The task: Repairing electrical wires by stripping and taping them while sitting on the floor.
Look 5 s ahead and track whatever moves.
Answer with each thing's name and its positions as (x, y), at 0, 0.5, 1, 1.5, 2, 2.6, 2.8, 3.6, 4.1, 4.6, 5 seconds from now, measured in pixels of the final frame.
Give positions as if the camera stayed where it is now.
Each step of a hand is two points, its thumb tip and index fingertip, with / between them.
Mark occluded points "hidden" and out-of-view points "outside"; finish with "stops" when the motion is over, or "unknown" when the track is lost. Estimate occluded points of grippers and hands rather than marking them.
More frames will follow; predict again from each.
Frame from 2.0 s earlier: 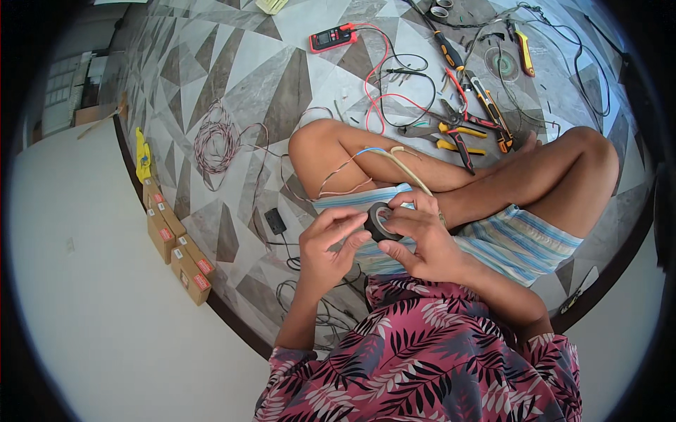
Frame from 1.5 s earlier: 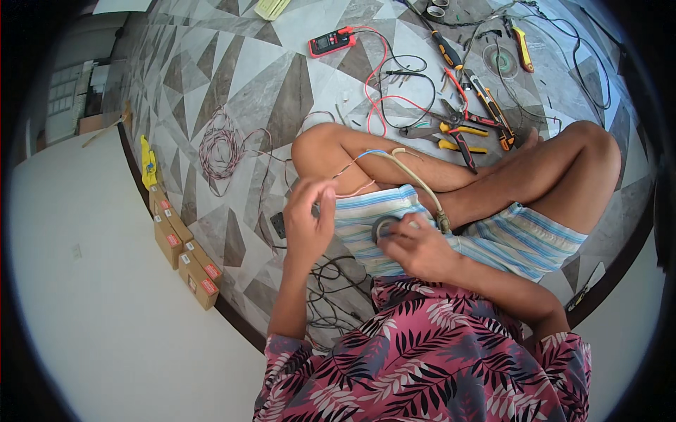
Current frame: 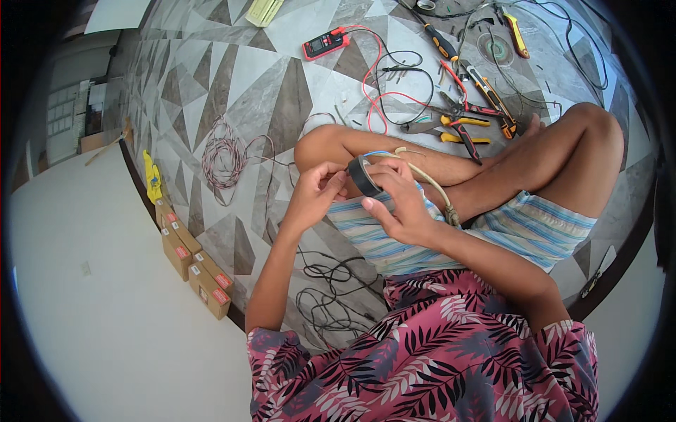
black electrical tape roll: (365, 177) (362, 188) (364, 189) (365, 191) (360, 184) (363, 187) (363, 189) (366, 195) (368, 191) (354, 179) (344, 180)
beige power cord with spliced wires: (418, 171) (410, 167) (411, 167) (410, 168) (408, 169) (409, 169) (410, 169) (411, 174) (411, 172) (409, 176) (408, 180)
left hand: (343, 172)/(350, 174) (347, 188)/(342, 165) (345, 187)/(346, 176) (351, 184)/(347, 185) (340, 181)/(339, 166) (343, 184)/(346, 173) (342, 185)/(348, 173) (352, 188)/(350, 193) (345, 180)/(351, 186) (353, 193)/(349, 204) (338, 195)/(339, 213)
right hand: (364, 200)/(366, 181) (360, 196)/(360, 202) (367, 199)/(366, 200) (367, 205)/(371, 202) (364, 194)/(364, 199) (366, 194)/(370, 205) (366, 194)/(373, 206) (356, 212)/(360, 197) (366, 198)/(364, 200) (335, 148)/(355, 147) (361, 223)/(368, 198)

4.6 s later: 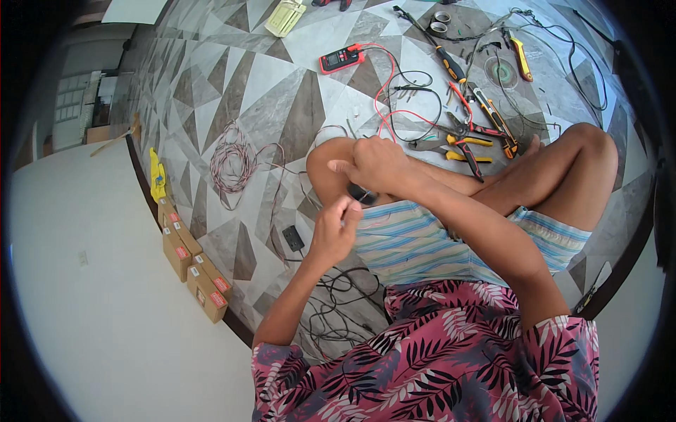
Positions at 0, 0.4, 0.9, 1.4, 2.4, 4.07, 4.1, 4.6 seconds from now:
black electrical tape roll: (361, 192) (352, 191) (355, 198) (367, 222) (357, 206) (355, 193) (352, 193) (365, 223)
beige power cord with spliced wires: (414, 191) (412, 195) (409, 190) (406, 189) (405, 189) hidden hidden (400, 192)
left hand: (360, 204)/(355, 215) (346, 206)/(345, 223) (345, 210)/(353, 227) (344, 214)/(346, 211) (345, 211)/(343, 230) (350, 219)/(350, 220) (348, 218)/(350, 220) (353, 225)/(346, 226)
right hand: (345, 161)/(364, 161) (367, 233)/(374, 210) (365, 226)/(380, 215) (364, 231)/(380, 221) (365, 228)/(372, 210) (353, 193)/(364, 188) (358, 187)/(369, 183) (371, 236)/(377, 225)

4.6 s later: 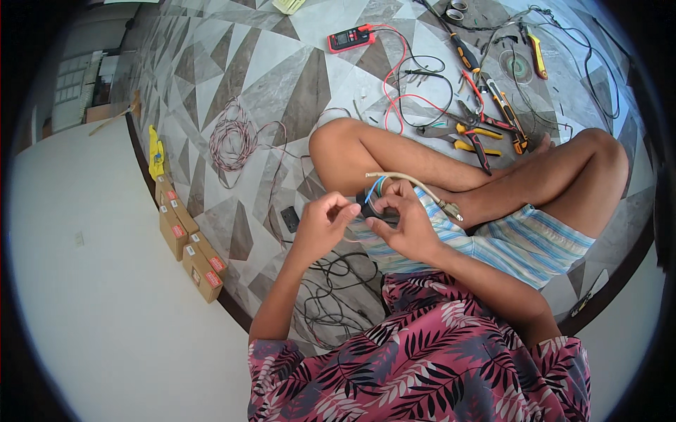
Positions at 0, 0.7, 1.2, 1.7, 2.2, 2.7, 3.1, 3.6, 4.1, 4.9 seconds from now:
black electrical tape roll: (370, 207) (375, 210) (350, 184) (355, 189) (368, 211) (369, 209) (359, 197) (344, 180) (340, 210) (342, 209)
beige power cord with spliced wires: (408, 177) (413, 177) (408, 174) (408, 183) (404, 184) (402, 181) (400, 185) (408, 188) (380, 191) (389, 182)
left hand: (356, 208)/(350, 209) (357, 201)/(355, 203) (364, 212)/(361, 202) (340, 190)/(340, 218) (354, 205)/(353, 203) (358, 205)/(360, 202) (345, 199)/(345, 195) (345, 195)/(346, 193) (320, 210)/(323, 222) (336, 198)/(333, 204)
right hand: (375, 221)/(381, 210) (365, 229)/(368, 208) (364, 175)/(363, 206) (368, 220)/(369, 191) (372, 227)/(382, 218) (363, 230)/(362, 200) (345, 199)/(347, 192) (336, 199)/(345, 179) (345, 232)/(349, 216) (345, 231)/(350, 210)

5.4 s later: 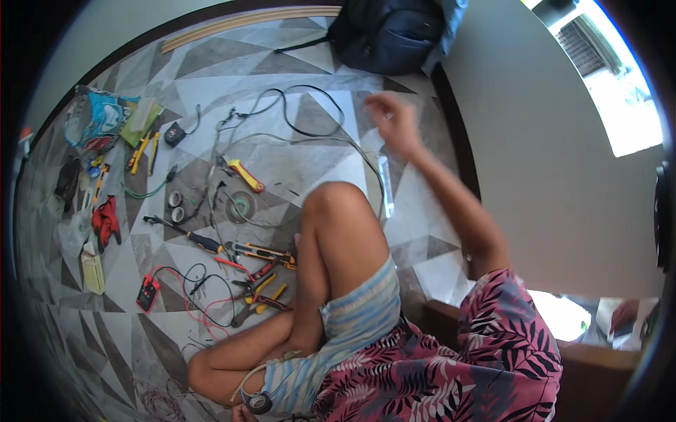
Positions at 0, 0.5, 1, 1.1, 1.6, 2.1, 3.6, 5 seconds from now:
black electrical tape roll: (259, 403) hidden hidden hidden (263, 396) (264, 390) (266, 386) (269, 383)
beige power cord with spliced wires: (254, 371) (259, 371) (263, 371) (260, 380) (256, 367) (254, 364) (267, 354) (258, 364)
black backpack: (391, 34) (386, 18) (405, 27) (384, 21) (385, 38) (388, 39) (327, 90) (327, 90)
right hand: (372, 111)/(365, 104) (407, 69)/(400, 50) (405, 71)/(402, 69) (387, 75)/(384, 72) (308, 214)/(305, 211) (406, 224)/(404, 221) outside (290, 367)/(271, 358)

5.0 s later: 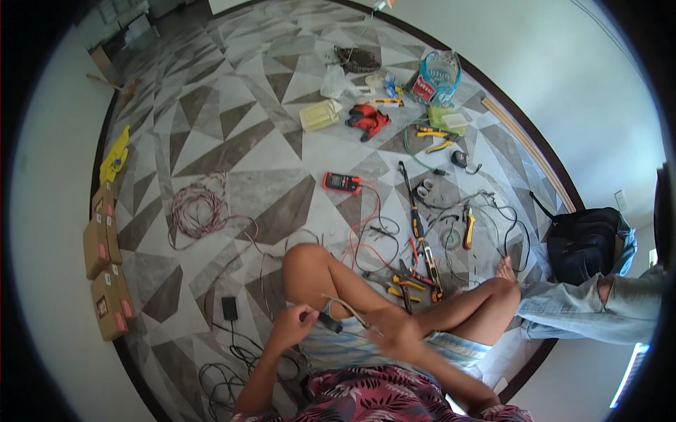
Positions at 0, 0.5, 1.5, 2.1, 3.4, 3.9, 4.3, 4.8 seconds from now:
black electrical tape roll: (330, 323) (335, 323) (331, 335) (331, 340) (337, 345) (333, 340) (321, 327) (300, 321)
red multimeter with test leads: (342, 183) (342, 183) (342, 183) (342, 194) (352, 219) stops
left hand: (319, 313)/(315, 315) (319, 315)/(317, 316) (318, 326)/(317, 327) (320, 331)/(320, 330) (323, 338)/(323, 336) (317, 330)/(316, 329) (322, 338)/(317, 331) (297, 322)/(303, 341)
right hand: (382, 335)/(383, 317) (331, 329)/(337, 326) (358, 248)/(362, 243) (360, 206)/(349, 184) (327, 356)/(328, 332) (321, 345)/(328, 340) (332, 313)/(322, 333) (317, 344)/(318, 324)

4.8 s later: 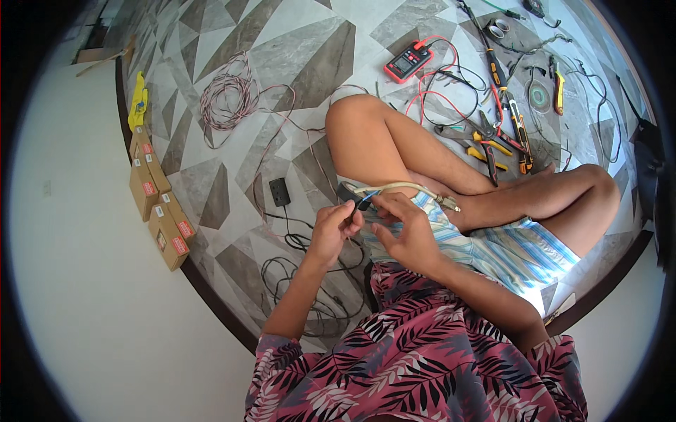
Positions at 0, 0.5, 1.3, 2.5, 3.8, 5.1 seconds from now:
black electrical tape roll: (353, 196) (376, 224) (379, 225) (394, 227) (367, 195) (361, 192)
beige power cord with spliced wires: (407, 185) (404, 185) (407, 180) (407, 178) (381, 185) (377, 166)
left hand: (348, 199)/(358, 223) (359, 214)/(354, 218) (364, 206)/(364, 205) (383, 204)/(383, 207) (357, 203)/(354, 185) (367, 185)/(359, 179)
right hand: (375, 226)/(375, 199) (370, 239)/(384, 226) (369, 247)/(375, 208) (386, 250)/(394, 220) (385, 189)/(379, 186) (378, 172)/(373, 166)

